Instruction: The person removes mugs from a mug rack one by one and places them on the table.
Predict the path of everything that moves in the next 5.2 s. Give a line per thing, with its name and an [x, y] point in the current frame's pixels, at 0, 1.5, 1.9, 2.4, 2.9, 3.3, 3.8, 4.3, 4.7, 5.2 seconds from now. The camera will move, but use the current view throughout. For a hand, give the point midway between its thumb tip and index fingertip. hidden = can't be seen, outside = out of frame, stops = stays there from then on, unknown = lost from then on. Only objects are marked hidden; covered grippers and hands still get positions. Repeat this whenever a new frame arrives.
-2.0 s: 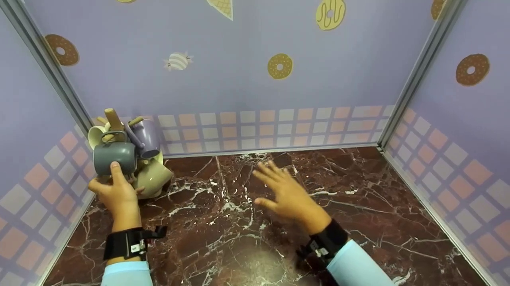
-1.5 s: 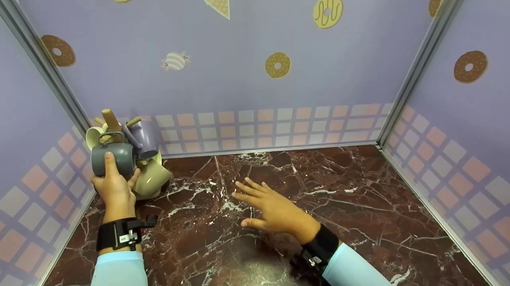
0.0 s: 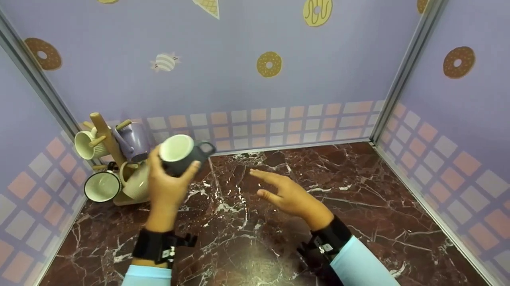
dark gray mug: [181, 156] [251, 175] [284, 152] [323, 150] [345, 156] [350, 160] stops
left hand: [179, 150] [244, 173] [257, 183] [273, 198] [286, 209] [291, 216] [293, 221] [290, 223] [286, 219] [272, 203]
right hand: [251, 178] [268, 174] [298, 157] [334, 154] [354, 159] [359, 162] [360, 164] [363, 160] [356, 147] [312, 147]

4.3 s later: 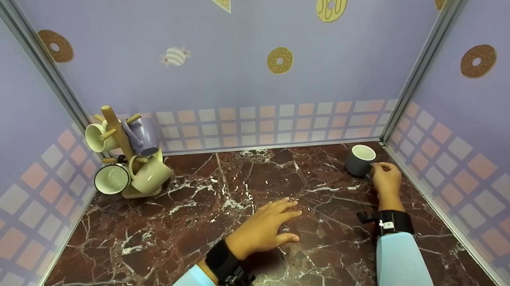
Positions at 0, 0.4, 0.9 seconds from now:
left hand: [298, 221] [293, 217] [279, 201]
right hand: [373, 160] [367, 147] [321, 145]

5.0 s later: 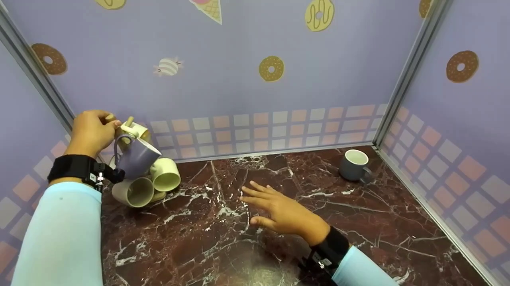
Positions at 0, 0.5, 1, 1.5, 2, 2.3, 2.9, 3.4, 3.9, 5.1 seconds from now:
purple mug: [139, 157] [136, 158] [135, 158] [136, 157] [137, 155] [138, 153] [147, 152] [200, 160] [245, 170] [274, 180]
left hand: [115, 116] [114, 115] [113, 114] [115, 135] [127, 151] [129, 150] [139, 149] [194, 157] [237, 169] [250, 174]
right hand: [242, 206] [242, 206] [243, 204] [244, 204] [241, 207] [241, 207] [242, 206] [250, 190] [260, 176] [278, 166]

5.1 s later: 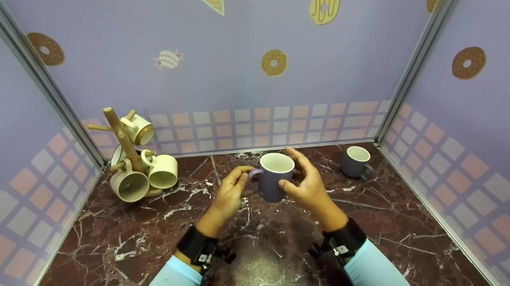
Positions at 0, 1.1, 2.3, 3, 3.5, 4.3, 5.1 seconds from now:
purple mug: [276, 176] [257, 177] [250, 171] [264, 166] [294, 157] [322, 160] [326, 162]
left hand: [251, 170] [255, 174] [248, 171] [250, 168] [272, 183] [293, 207] [297, 217]
right hand: [280, 162] [271, 166] [265, 183] [275, 175] [299, 163] [324, 163] [329, 166]

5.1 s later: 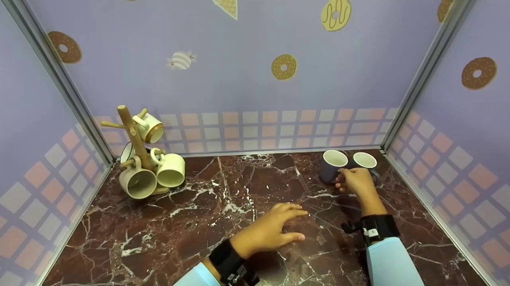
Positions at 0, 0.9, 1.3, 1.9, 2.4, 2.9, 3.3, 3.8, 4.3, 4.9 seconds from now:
left hand: [303, 220] [280, 192] [261, 179] [220, 159] [158, 131] [119, 107] [127, 113] stops
right hand: [336, 171] [313, 161] [288, 171] [268, 184] [261, 192] [258, 195] [255, 199] [252, 202] [248, 203] [242, 200]

